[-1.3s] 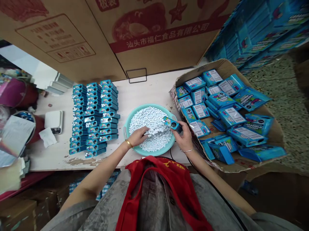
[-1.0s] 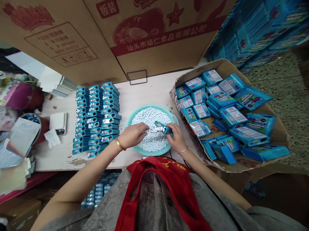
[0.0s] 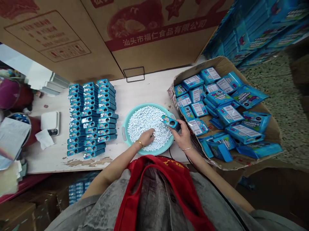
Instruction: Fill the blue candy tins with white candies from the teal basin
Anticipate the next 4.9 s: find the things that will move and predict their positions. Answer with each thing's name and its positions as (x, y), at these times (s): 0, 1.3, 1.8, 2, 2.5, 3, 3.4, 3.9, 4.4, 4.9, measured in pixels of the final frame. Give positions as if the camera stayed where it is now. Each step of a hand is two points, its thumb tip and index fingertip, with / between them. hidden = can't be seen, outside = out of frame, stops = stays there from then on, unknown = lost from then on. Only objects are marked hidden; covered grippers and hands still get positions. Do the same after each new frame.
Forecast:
metal scoop: (154, 133) (156, 129) (107, 142) (102, 149) (119, 136) (145, 127) (151, 133) (154, 134) (146, 129) (154, 133)
blue candy tin: (169, 122) (156, 133) (113, 144) (102, 155) (106, 144) stops
blue candy tin: hidden hidden (201, 110) (196, 111) (200, 109) (199, 128) (177, 133) (163, 132) (164, 132) (174, 128)
blue candy tin: hidden hidden (186, 115) (184, 116) (188, 112) (165, 117) (151, 116) stops
left hand: (153, 137)/(156, 134) (151, 136)/(153, 129) (107, 152)/(105, 147) (103, 157)/(100, 155) (115, 144)/(115, 140) (143, 131)/(147, 129) (148, 136)/(150, 132) (145, 139)/(148, 135) (135, 134)/(138, 133) (152, 138)/(155, 134)
right hand: (171, 128)/(174, 122) (156, 137)/(155, 130) (183, 106)/(191, 112) (182, 107)/(190, 113) (193, 110)/(199, 108) (201, 127)/(202, 122) (177, 137)/(180, 129) (168, 137)/(165, 130) (169, 138)/(166, 131) (174, 135)/(178, 127)

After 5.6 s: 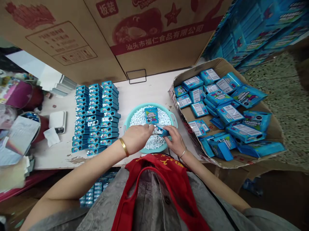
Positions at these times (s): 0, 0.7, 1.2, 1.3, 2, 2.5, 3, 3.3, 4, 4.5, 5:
metal scoop: (156, 130) (148, 129) (153, 130) (153, 130) (155, 131) (142, 132) (154, 133) (154, 131) (147, 133) (150, 134) (152, 134)
blue candy tin: (161, 131) (173, 126) (172, 125) (173, 126) (162, 131) (167, 129) (172, 127) (166, 129) (168, 129) (168, 128) (159, 133)
left hand: (148, 133)/(151, 131) (144, 134)/(145, 132) (150, 134)/(153, 133) (152, 134)/(155, 132) (146, 134)/(150, 132) (136, 133)/(139, 134) (150, 137)/(151, 134) (146, 135)/(149, 132) (142, 136)/(145, 135) (144, 138)/(146, 134) (144, 138)/(145, 139)
right hand: (166, 136)/(162, 129) (176, 132)/(176, 125) (175, 132)/(176, 125) (175, 131)/(178, 124) (167, 135)/(163, 129) (171, 134)/(170, 127) (173, 133)/(175, 126) (170, 134)/(167, 127) (171, 134)/(171, 127) (172, 134)/(171, 127) (164, 137)/(161, 131)

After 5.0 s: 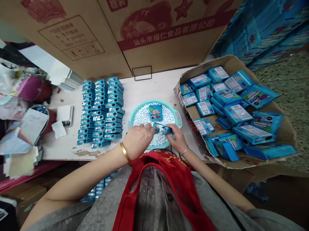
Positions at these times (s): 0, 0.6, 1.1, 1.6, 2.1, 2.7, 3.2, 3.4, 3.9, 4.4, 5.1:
metal scoop: (155, 130) (126, 141) (113, 145) (125, 136) (137, 132) (153, 126) (158, 124) (151, 118) (155, 126) (155, 126) (147, 117)
blue candy tin: (162, 129) (137, 141) (112, 151) (109, 142) stops
blue candy tin: (155, 113) (155, 113) (157, 112) (156, 115) (170, 131) (173, 125) (163, 127) (164, 124) (175, 121) (170, 122) (168, 123)
left hand: (147, 133)/(148, 134) (131, 146)/(128, 140) (114, 153)/(112, 147) (122, 144)/(123, 140) (148, 125)/(152, 124) (144, 129)/(148, 124) (153, 126)/(154, 127) (142, 121)/(145, 121) (153, 131)/(156, 129) (148, 129)/(151, 125) (140, 120)/(143, 119)
right hand: (167, 133)/(164, 127) (141, 144)/(139, 138) (150, 122)/(141, 119) (156, 122)/(148, 120) (162, 131)/(167, 123) (172, 128)/(175, 122) (164, 129)/(161, 124) (167, 129)/(165, 122) (174, 126)/(179, 119) (172, 127)/(172, 120) (170, 128)/(169, 121)

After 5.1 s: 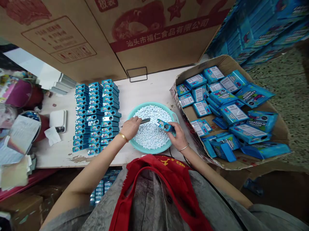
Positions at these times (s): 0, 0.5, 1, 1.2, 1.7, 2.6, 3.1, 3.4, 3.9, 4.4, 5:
metal scoop: (144, 121) (155, 132) (157, 128) (159, 127) (148, 120) (154, 128) (156, 125) (155, 129) (107, 151) (107, 151) (144, 128)
blue candy tin: (166, 126) (171, 123) (163, 126) (164, 129) (169, 124) (165, 125) (162, 128) (153, 135) (110, 157) (111, 150) (112, 149)
blue candy tin: hidden hidden hidden hidden hidden hidden hidden hidden hidden (201, 109) (204, 115)
left hand: (138, 124)/(141, 122) (152, 138)/(157, 132) (147, 132)/(152, 129) (153, 130)/(159, 126) (142, 124)/(146, 123) (147, 132)/(151, 128) (147, 131)/(153, 124) (152, 141)/(151, 130) (112, 159)/(110, 154) (106, 155)/(104, 149) (141, 134)/(142, 130)
right hand: (169, 131)/(168, 125) (172, 129)/(176, 122) (167, 132)/(164, 125) (164, 133)/(161, 126) (170, 129)/(171, 122) (168, 130)/(166, 123) (161, 132)/(161, 126) (155, 140)/(156, 131) (146, 149)/(146, 140) (175, 122)/(176, 120) (194, 122)/(206, 110)

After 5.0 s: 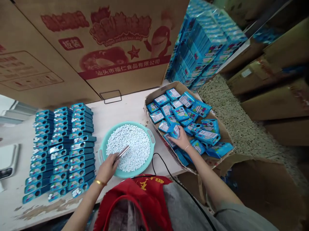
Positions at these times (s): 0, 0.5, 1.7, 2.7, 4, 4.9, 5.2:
metal scoop: (122, 153) (128, 164) (131, 150) (133, 151) (130, 151) (131, 148) (136, 151)
blue candy tin: (174, 131) (162, 138) (151, 148) (139, 149) (143, 144) (145, 141) (147, 140)
left hand: (119, 160)/(120, 155) (124, 170)/(126, 169) (129, 154)/(134, 149) (121, 157)/(127, 153) (122, 158)/(126, 152) (128, 151)/(131, 149) (131, 158)/(136, 152)
right hand: (168, 138)/(175, 126) (172, 130)/(158, 132) (157, 149)/(156, 143) (147, 153)/(142, 147) (150, 148)/(147, 141) (150, 146)/(150, 139) (150, 145)/(152, 139)

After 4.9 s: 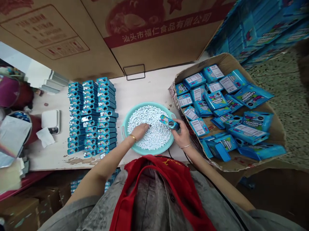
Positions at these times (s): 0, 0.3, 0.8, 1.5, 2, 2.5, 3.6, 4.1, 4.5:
metal scoop: (149, 127) (154, 131) (155, 129) (146, 126) (154, 133) (157, 130) (124, 77) (132, 93) (146, 119)
blue candy tin: (169, 123) (171, 121) (162, 126) (169, 122) (170, 121) (160, 128) (124, 82) (117, 82) (117, 82)
blue candy tin: (216, 101) (216, 101) (216, 101) (216, 101) (216, 101) (216, 101) (206, 98) (212, 105) (178, 130)
left hand: (146, 129)/(149, 128) (149, 136)/(154, 132) (144, 133)/(147, 132) (141, 130)/(145, 128) (147, 139)/(150, 134) (148, 133)/(153, 127) (121, 84)/(120, 80) (126, 97)/(127, 95) (143, 125)/(147, 121)
right hand: (173, 129)/(173, 122) (172, 128)/(175, 122) (169, 132)/(165, 124) (171, 128)/(172, 121) (172, 128)/(174, 121) (166, 133)/(162, 126) (198, 100)/(213, 99) (200, 107)/(214, 104) (182, 125)/(174, 125)

